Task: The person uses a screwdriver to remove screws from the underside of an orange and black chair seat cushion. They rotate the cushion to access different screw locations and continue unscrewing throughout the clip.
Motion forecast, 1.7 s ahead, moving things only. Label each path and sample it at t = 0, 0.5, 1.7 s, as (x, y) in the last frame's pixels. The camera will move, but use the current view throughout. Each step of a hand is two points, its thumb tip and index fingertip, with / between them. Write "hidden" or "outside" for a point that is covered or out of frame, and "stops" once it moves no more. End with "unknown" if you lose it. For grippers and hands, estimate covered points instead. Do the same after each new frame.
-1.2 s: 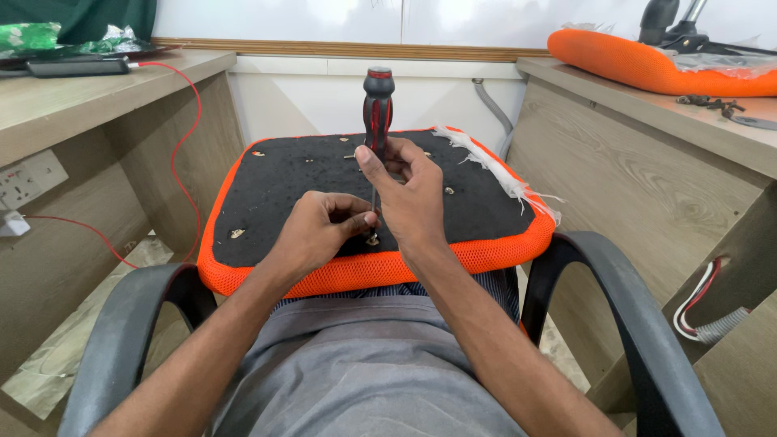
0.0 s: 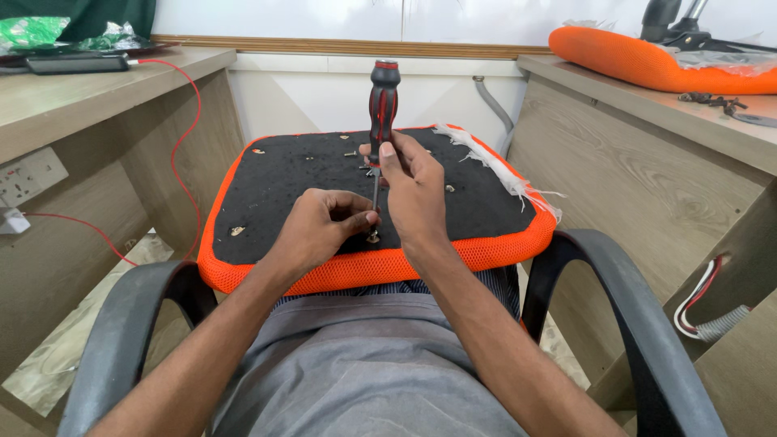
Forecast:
right hand: (382, 145)/(370, 137) (365, 147)/(363, 136) (379, 147)/(374, 139)

